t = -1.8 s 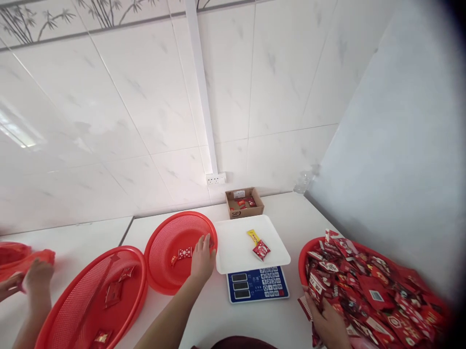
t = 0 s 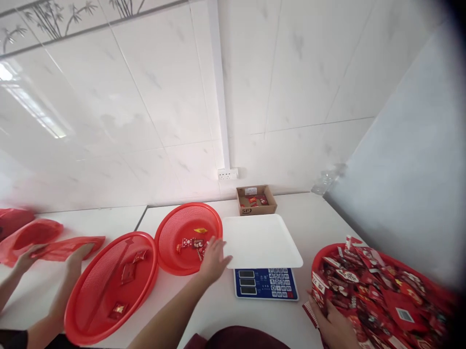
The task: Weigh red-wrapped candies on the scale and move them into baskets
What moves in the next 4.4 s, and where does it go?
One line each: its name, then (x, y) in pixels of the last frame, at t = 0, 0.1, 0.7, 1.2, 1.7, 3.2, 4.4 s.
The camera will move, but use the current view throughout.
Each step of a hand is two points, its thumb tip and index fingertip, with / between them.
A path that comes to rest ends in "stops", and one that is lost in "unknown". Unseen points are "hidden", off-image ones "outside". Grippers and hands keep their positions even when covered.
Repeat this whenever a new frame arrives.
long red and white snack packet: (318, 290) (295, 282) (239, 282) (244, 249) (250, 247) stops
square pinkish-red candy: hidden hidden (265, 249) (265, 229) stops
left hand: (229, 257)/(226, 243) (252, 280)/(247, 255) (235, 265)/(239, 266) (242, 243)/(240, 237) (241, 275)/(235, 266) (254, 281)/(248, 273) (238, 282)/(236, 276)
right hand: (307, 296)/(305, 292) (287, 293)/(283, 291) (278, 235)/(273, 237) (315, 287)/(311, 279) outside (427, 343)/(445, 330) (278, 249)/(277, 249)

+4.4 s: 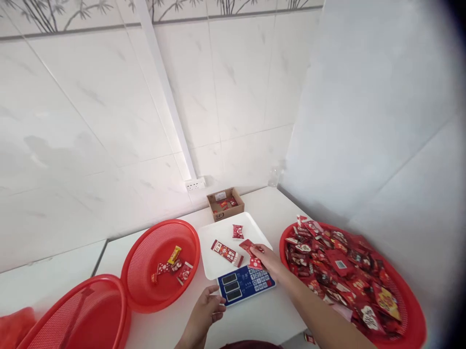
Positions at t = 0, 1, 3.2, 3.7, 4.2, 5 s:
dark red candy packet: (248, 247) (236, 246) stops
red polka-dot candy: (256, 262) (245, 310) (233, 296) (231, 306) (228, 309) (218, 311)
left hand: (221, 293)/(219, 288) (251, 298)/(249, 291) (236, 287)/(235, 291) (234, 292)/(233, 295) (233, 296)/(231, 297) (222, 300)/(222, 301)
right hand: (250, 246)/(250, 246) (270, 283)/(262, 273) (316, 258)/(312, 260) (311, 260)/(301, 249) (314, 254)/(296, 245) (245, 248)/(241, 240)

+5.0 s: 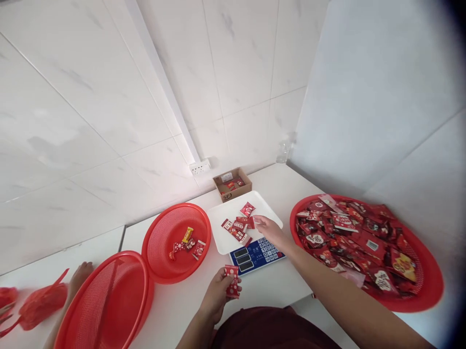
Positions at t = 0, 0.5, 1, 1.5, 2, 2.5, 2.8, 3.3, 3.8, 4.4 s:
red plastic basket: (177, 242) (177, 242) (177, 242) (177, 242) (177, 242) (177, 242) (177, 242) (179, 257) (142, 319) (92, 325)
red polka-dot candy: (232, 281) (238, 282) (253, 315) (257, 253) (247, 236) stops
small red candy with white characters: (251, 222) (235, 223) stops
left hand: (235, 272)/(235, 273) (243, 280)/(241, 277) (256, 313)/(251, 306) (223, 292)/(224, 289) (217, 288)/(218, 287) (214, 280)/(213, 280) (174, 261)/(151, 262) (152, 274)/(138, 275) (121, 301)/(137, 282) (178, 265)/(178, 258)
right hand: (255, 225)/(250, 218) (273, 299)/(267, 295) (251, 302)/(264, 318) (262, 251)/(262, 260) (248, 220)/(245, 212) (264, 225)/(261, 217) (293, 253)/(290, 243) stops

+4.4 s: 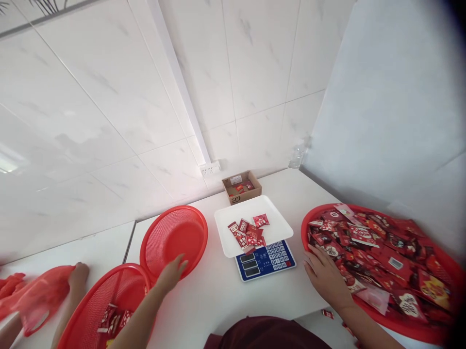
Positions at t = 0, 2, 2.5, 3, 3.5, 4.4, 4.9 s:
red plastic basket: (174, 242) (174, 242) (174, 242) (174, 242) (174, 242) (181, 233) (181, 232)
long red and white snack packet: (240, 237) (240, 237) (230, 224) (229, 236) (193, 237) (186, 246) (186, 246)
red polka-dot candy: (255, 239) (192, 232) (195, 228) stops
small red candy with white characters: (243, 226) (243, 226) (243, 226) (248, 223) (196, 229) (203, 234) (203, 234)
left hand: (185, 262)/(184, 256) (206, 226)/(198, 219) (230, 232)/(229, 218) (246, 230)/(245, 223) (201, 229)/(192, 224) (202, 251)/(204, 245) (214, 250)/(214, 243)
right hand: (305, 262)/(302, 253) (303, 263)/(302, 253) (303, 263)/(303, 253) (302, 263)/(302, 254) (274, 234)/(268, 225) (271, 235)/(267, 219) (370, 256)/(365, 242)

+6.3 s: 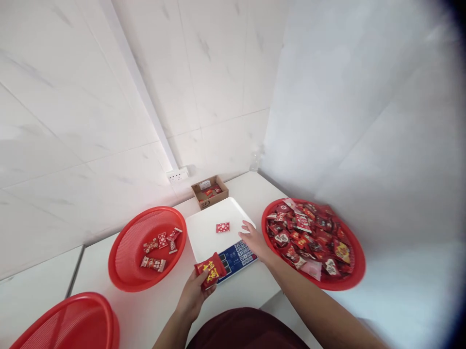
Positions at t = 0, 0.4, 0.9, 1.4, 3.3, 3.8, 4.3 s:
red packet with yellow characters: (210, 270) (211, 278) (214, 278) (214, 278) (209, 237) stops
small red and black candy: hidden hidden (322, 234) hidden (239, 248) (223, 239) (223, 239)
left hand: (208, 269)/(207, 265) (211, 277)/(208, 272) stops
right hand: (240, 231)/(241, 222) (302, 241)/(311, 233) (315, 233)/(319, 233) unknown

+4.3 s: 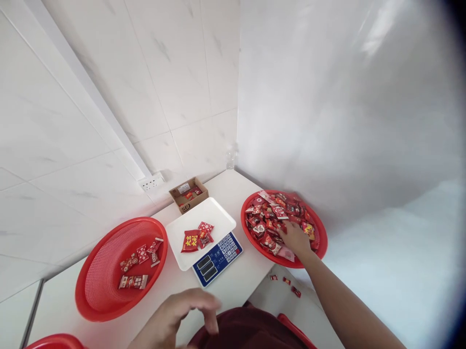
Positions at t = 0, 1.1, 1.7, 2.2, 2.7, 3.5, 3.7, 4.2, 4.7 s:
red plastic basket: (122, 269) (122, 269) (122, 269) (122, 269) (124, 287) outside outside stops
red packet with yellow characters: (191, 240) (191, 240) (191, 240) (191, 240) (191, 240) (191, 240) (191, 240) (191, 240) (168, 245)
small dark red candy: hidden (269, 210) (195, 228) stops
right hand: (281, 228)/(284, 223) (265, 212)/(263, 207) (221, 231)/(218, 223) (247, 245)/(241, 236) stops

